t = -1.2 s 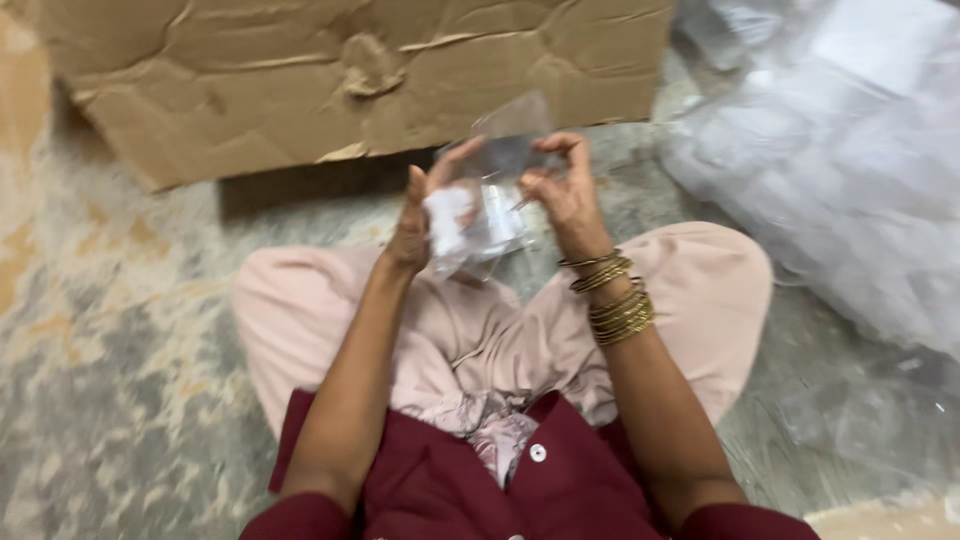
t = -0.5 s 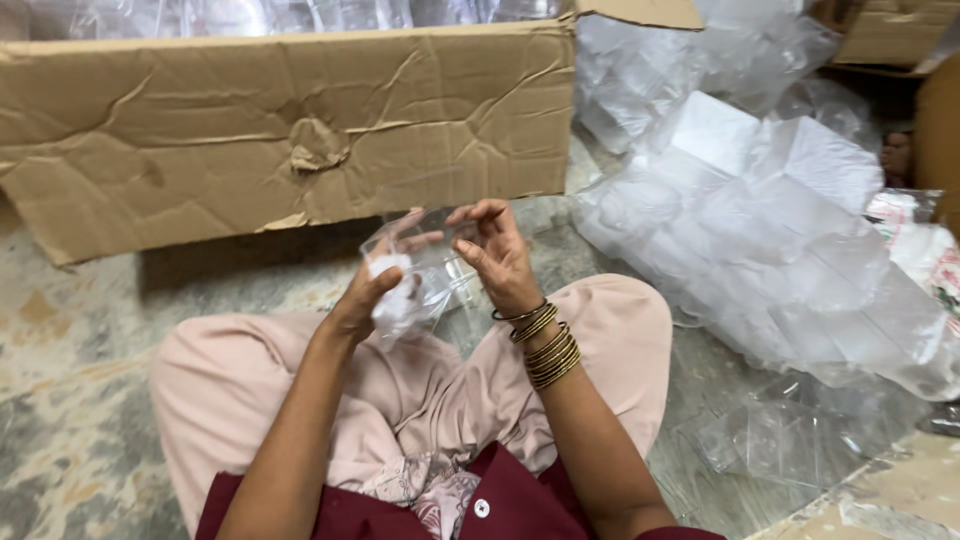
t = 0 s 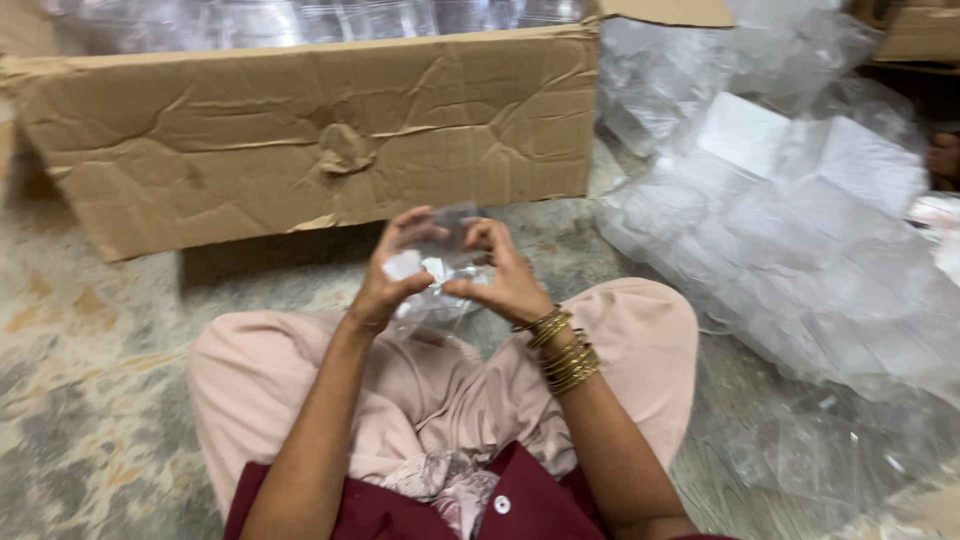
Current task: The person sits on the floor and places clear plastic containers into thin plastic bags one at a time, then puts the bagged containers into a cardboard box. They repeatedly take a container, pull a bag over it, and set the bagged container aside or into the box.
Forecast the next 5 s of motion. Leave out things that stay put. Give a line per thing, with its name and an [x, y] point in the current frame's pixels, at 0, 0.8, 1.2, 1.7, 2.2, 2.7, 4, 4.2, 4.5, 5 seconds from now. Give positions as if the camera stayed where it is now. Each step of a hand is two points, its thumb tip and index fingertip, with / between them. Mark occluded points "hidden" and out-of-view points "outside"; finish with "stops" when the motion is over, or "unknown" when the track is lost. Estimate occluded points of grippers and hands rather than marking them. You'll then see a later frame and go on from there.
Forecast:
clear plastic container: [442, 249] [441, 253] [435, 258] [435, 260] [450, 261] [472, 259] [475, 249] stops
bunch of thin white plastic bags: [405, 279] [408, 278] [405, 279] [398, 282] [376, 284] [406, 359] [374, 288] [361, 289] [333, 289] [406, 312]
single thin plastic bag: hidden hidden hidden hidden hidden hidden [475, 244] [490, 234] [455, 302] [450, 296]
left hand: [432, 284]/[426, 215] [446, 278]/[437, 213] [437, 276]/[432, 218] [429, 283]/[424, 221] [395, 285]/[378, 203] [449, 328]/[433, 320] [372, 250]/[381, 236] [349, 236]/[363, 232] [322, 232]/[351, 233] [435, 276]/[438, 291]
right hand: [452, 285]/[471, 242] [454, 281]/[464, 201] [446, 296]/[458, 215] [441, 302]/[453, 219] [496, 244]/[504, 188] [478, 266]/[492, 213] [531, 233]/[534, 240] [555, 223]/[550, 227] [512, 275]/[504, 257] [474, 294]/[470, 268]

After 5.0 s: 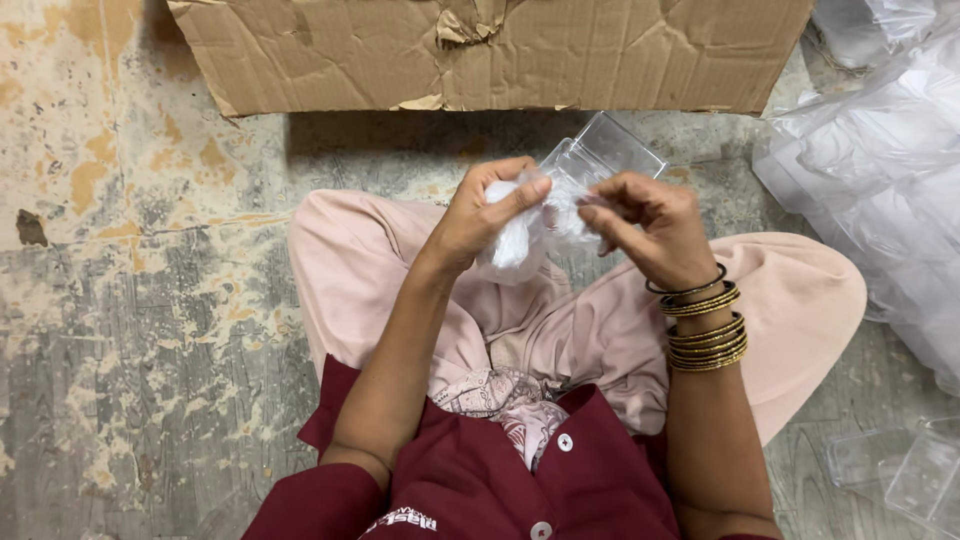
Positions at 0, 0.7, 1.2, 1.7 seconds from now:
single thin plastic bag: [558, 213] [569, 233] [572, 221] [575, 218]
right hand: [586, 216]/[588, 184] [595, 215]/[598, 203] [598, 206]/[595, 209] [604, 206]/[602, 211]

